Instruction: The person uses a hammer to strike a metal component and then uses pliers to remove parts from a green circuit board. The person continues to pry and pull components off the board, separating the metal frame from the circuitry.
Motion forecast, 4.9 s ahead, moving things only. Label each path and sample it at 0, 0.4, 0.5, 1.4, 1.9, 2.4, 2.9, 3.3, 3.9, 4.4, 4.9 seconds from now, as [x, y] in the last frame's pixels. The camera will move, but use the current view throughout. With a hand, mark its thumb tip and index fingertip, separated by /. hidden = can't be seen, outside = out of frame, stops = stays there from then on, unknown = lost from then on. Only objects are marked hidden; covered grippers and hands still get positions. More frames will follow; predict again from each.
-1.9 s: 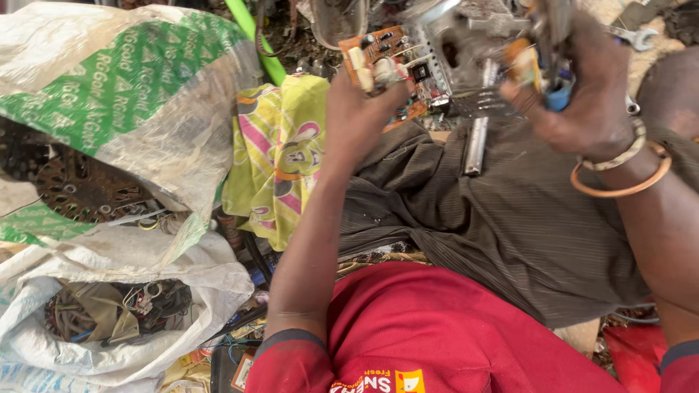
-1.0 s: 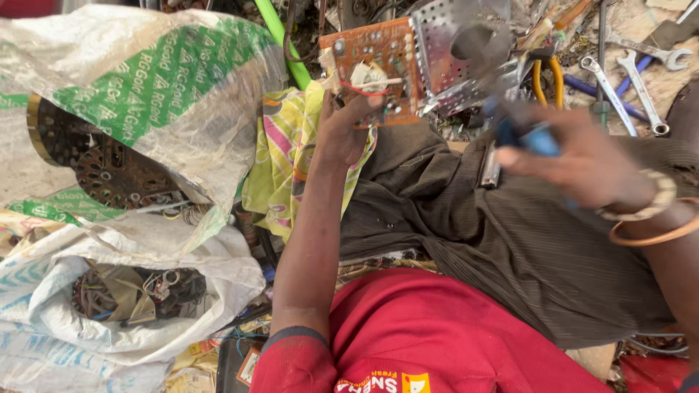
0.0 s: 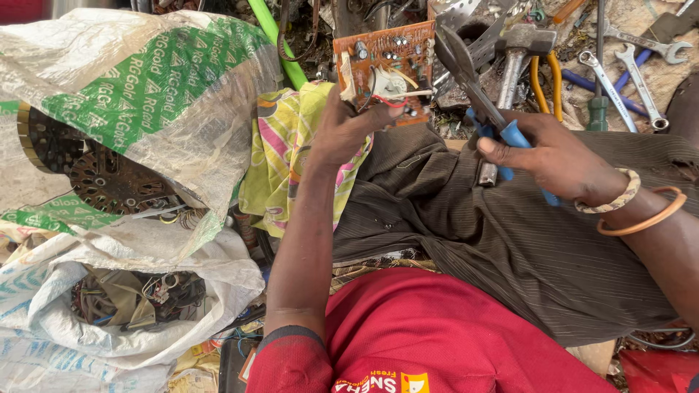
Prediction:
orange and green circuit board: [386, 74] [383, 72] [383, 73] [374, 89] [375, 101] [374, 79] [360, 69] [363, 83] [378, 87] [393, 89] [385, 78]
perforated metal frame: [475, 24] [473, 30] [473, 31] [474, 38] [499, 47] [496, 78] [477, 33] [452, 25] [476, 33] [492, 34] [493, 58]
blue-handled cutting pliers: [491, 115] [491, 116] [491, 117] [489, 124] [481, 125] [531, 111] [510, 112] [515, 82] [490, 111] [494, 117] [513, 105]
left hand: [396, 111]/[389, 88] [396, 110]/[394, 86] [394, 110]/[390, 84] [376, 123]/[375, 100] [383, 133]/[382, 105] [377, 116]/[367, 82] [374, 103]/[365, 81] [369, 112]/[363, 80] [374, 110]/[376, 80] [389, 115]/[393, 89] [403, 113]/[397, 99]
right hand: [480, 148]/[492, 146] [483, 146]/[483, 153] [481, 147]/[480, 147] [496, 145]/[473, 155] [478, 159]/[487, 143] [506, 125]/[521, 104] [493, 131]/[530, 78] [498, 125]/[509, 87] [486, 146]/[484, 134] [493, 137]/[483, 151] [475, 125]/[496, 118]

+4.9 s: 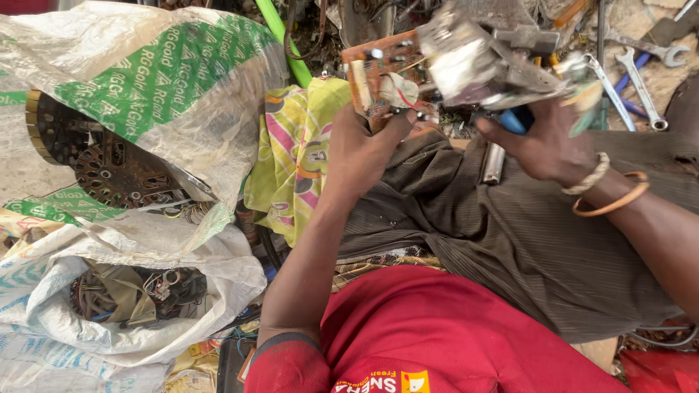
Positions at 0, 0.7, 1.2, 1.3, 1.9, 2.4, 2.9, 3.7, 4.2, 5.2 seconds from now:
orange and green circuit board: [388, 81] [379, 110] [383, 93] [372, 100] [360, 78] [408, 110] [406, 114] [405, 172] [365, 205] [415, 209]
perforated metal frame: [491, 63] [486, 59] [476, 81] [470, 87] [457, 11] [507, 130] [498, 108] [504, 163] [505, 232] [556, 222]
blue-handled cutting pliers: [511, 109] [490, 118] [483, 120] [509, 132] [534, 74] hidden hidden [542, 103] stops
left hand: [405, 115]/[399, 102] [389, 143]/[381, 118] [376, 128]/[365, 99] [373, 125]/[359, 94] [375, 111]/[358, 81] [382, 128]/[388, 79] [402, 144]/[400, 107] [396, 207]/[398, 158] [368, 200]/[378, 200] [392, 234]/[400, 191]
right hand: [475, 128]/[495, 122] [483, 139]/[509, 122] [482, 156]/[482, 147] [484, 143]/[484, 121] [505, 110]/[556, 29] [528, 90]/[532, 104] [524, 99]/[535, 88] [552, 169]/[550, 158] [522, 177]/[524, 162] [568, 177]/[568, 147]

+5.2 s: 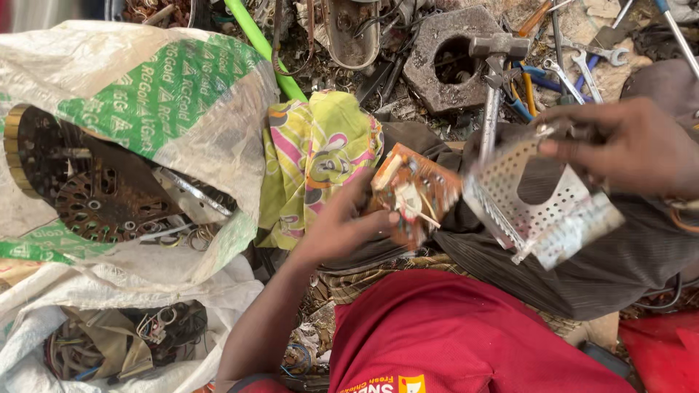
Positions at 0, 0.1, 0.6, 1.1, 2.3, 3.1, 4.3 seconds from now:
orange and green circuit board: [415, 196] [420, 205] [429, 156] [458, 179] [465, 143] [433, 174] hidden
perforated metal frame: [541, 199] [549, 195] [558, 186] [560, 185] [566, 136] hidden hidden
left hand: [396, 222]/[398, 181] [400, 223]/[403, 189] [426, 211]/[439, 171] [454, 227]/[457, 144] [455, 150]/[460, 122] [406, 159]/[416, 153] [71, 253]/[60, 230]
right hand: [548, 156]/[543, 132] [562, 154]/[548, 125] [575, 128]/[567, 123] [591, 160]/[602, 137] [615, 124]/[613, 77] [575, 123]/[579, 63] [487, 84]/[476, 79]

